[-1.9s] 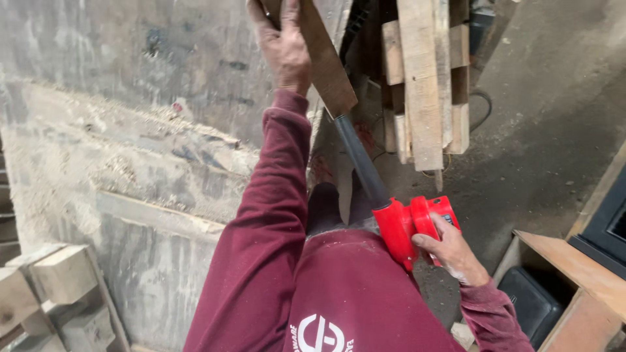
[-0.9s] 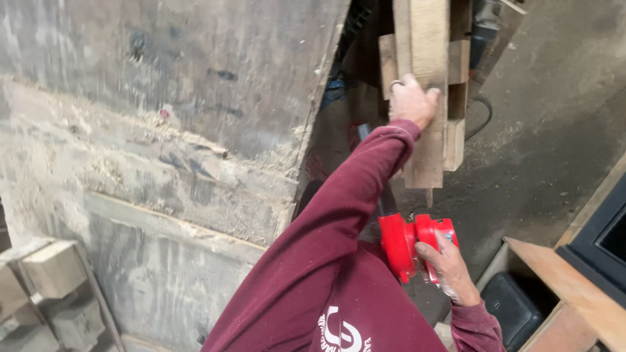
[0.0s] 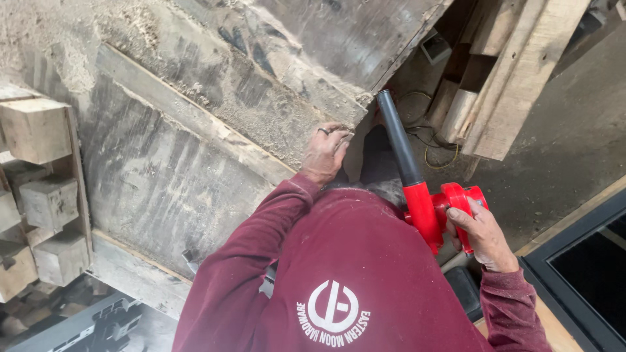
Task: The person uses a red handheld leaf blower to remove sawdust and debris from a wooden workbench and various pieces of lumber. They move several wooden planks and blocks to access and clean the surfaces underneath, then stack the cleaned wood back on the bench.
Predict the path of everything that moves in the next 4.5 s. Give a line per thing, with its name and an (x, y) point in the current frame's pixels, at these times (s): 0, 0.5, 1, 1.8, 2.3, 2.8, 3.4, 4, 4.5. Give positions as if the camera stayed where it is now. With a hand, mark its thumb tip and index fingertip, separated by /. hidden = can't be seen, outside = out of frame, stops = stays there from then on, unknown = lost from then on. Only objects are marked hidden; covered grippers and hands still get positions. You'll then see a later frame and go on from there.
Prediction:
red handheld leaf blower: (427, 208) (411, 203) (426, 136) (338, 31) outside outside outside outside outside
left hand: (345, 145)/(346, 132) (328, 136)/(321, 122) (309, 95)/(301, 90) (276, 40)/(253, 28) (283, 41)/(256, 24) (288, 44)/(259, 28) (275, 40)/(251, 25) outside outside
right hand: (453, 207)/(442, 212) (437, 193)/(429, 199) (452, 101)/(447, 127) outside/(357, 3) outside outside outside outside outside

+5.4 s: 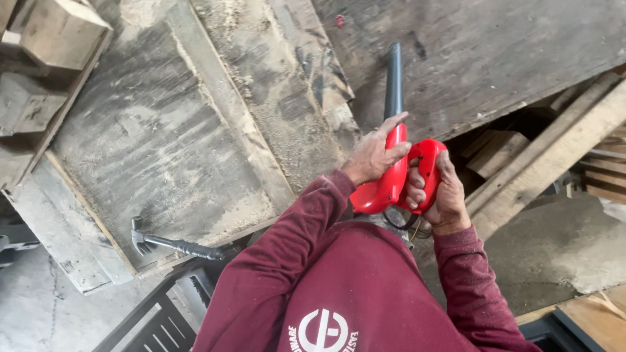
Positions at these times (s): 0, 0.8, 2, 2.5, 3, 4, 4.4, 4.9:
red handheld leaf blower: (393, 168) (310, 202) (255, 169) (239, 136) (229, 118) (223, 83) (233, 80) (249, 92)
left hand: (409, 146)/(404, 110) (314, 184)/(309, 151) (243, 148)/(235, 116) (234, 110)/(227, 81) (222, 89)/(214, 63) outside outside outside
right hand: (450, 152)/(416, 162) (345, 187)/(328, 195) (287, 143)/(275, 158) (264, 111)/(255, 127) (255, 89)/(247, 109) (243, 55)/(247, 74) (251, 51)/(257, 75) (271, 58)/(273, 84)

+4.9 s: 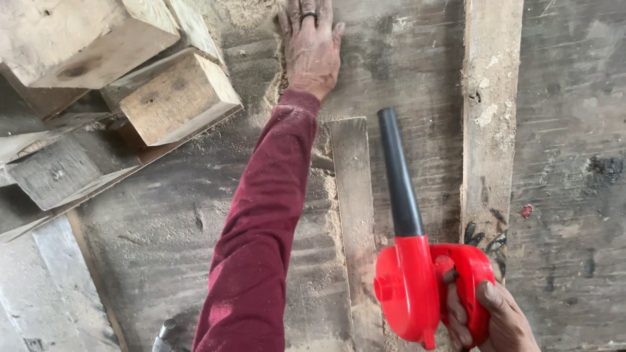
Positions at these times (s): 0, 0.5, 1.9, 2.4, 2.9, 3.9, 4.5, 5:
red handheld leaf blower: (416, 279) (424, 320) outside outside outside outside outside outside
left hand: (343, 26)/outside (407, 51)/(408, 14) (490, 140)/(501, 116) (464, 299)/(476, 278) (409, 349)/(407, 326) outside (364, 350)/(384, 345) outside/(359, 337)
right hand: (494, 288)/(450, 280) (497, 346)/(454, 324) outside outside outside outside outside outside

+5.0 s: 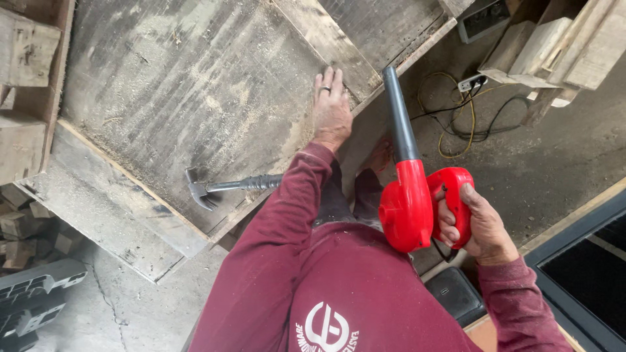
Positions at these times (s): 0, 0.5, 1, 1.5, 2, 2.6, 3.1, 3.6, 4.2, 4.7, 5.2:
red handheld leaf blower: (415, 200) (403, 169) (394, 75) outside outside (393, 38) (437, 150) (461, 208) (463, 202) (454, 203) (436, 193)
left hand: (345, 93)/(337, 69) (333, 85)/(322, 61) (271, 28)/(255, 13) (262, 17)/(237, 3) (263, 17)/(236, 2) (261, 15)/(236, 0) (341, 75)/(334, 45) (447, 152)/(454, 160) (433, 153)/(447, 161) (414, 158)/(427, 161) (360, 158)/(374, 154)
right hand: (472, 185)/(439, 194) (457, 141)/(428, 159) (438, 12)/(417, 50) outside outside outside/(415, 16) (490, 114)/(463, 133) (517, 182)/(487, 196) (506, 167)/(486, 187) (482, 165)/(473, 184) (441, 153)/(448, 170)

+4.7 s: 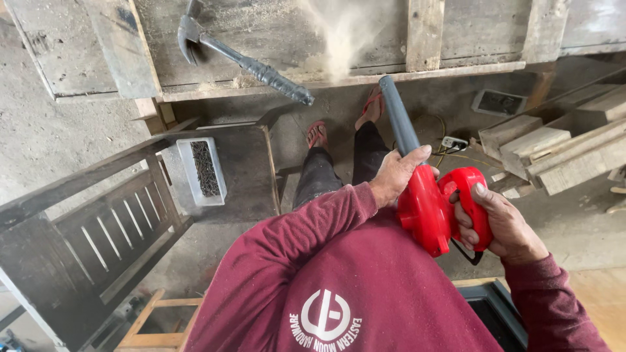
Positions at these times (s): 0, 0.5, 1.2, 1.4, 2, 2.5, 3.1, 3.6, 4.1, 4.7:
red handheld leaf blower: (428, 205) (422, 188) (433, 124) (429, 111) (376, 96) (311, 131) (317, 154) (321, 179) (256, 237) (212, 210)
claw hammer: (241, 61) (241, 61) (241, 61) (241, 61) (231, 71) (171, 119) (275, 195) (263, 193) (248, 192) (254, 187)
left hand: (426, 148)/(427, 161) (380, 117)/(388, 125) (347, 89)/(357, 93) (339, 89)/(348, 90) (262, 93)/(278, 92) (218, 150)/(224, 154) (304, 208)/(306, 214) (283, 210)/(284, 213) (255, 213)/(244, 216) (230, 191)/(235, 190)
right hand: (480, 185)/(454, 199) (462, 153)/(448, 174) (453, 68)/(448, 96) (444, 53)/(442, 83) (391, 34)/(391, 60) (312, 82)/(326, 100) (305, 137)/(313, 134) (309, 159)/(323, 160) (243, 213)/(260, 220) (200, 179)/(213, 193)

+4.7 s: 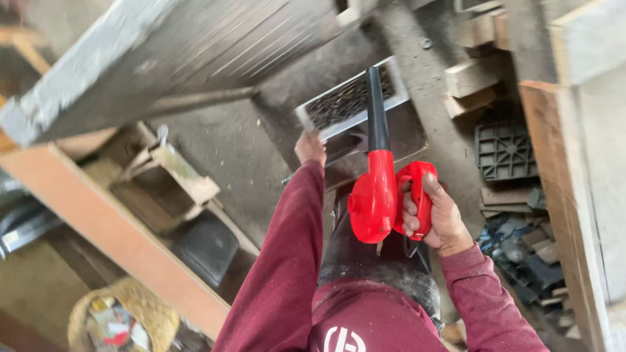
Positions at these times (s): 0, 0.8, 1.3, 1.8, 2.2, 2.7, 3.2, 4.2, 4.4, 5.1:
red handheld leaf blower: (379, 194) (611, 241) outside outside outside outside outside outside outside outside
left hand: (316, 128)/(317, 132) (514, 0)/outside outside outside outside outside outside outside outside outside
right hand: (432, 172)/(404, 186) outside outside outside outside outside outside outside outside outside

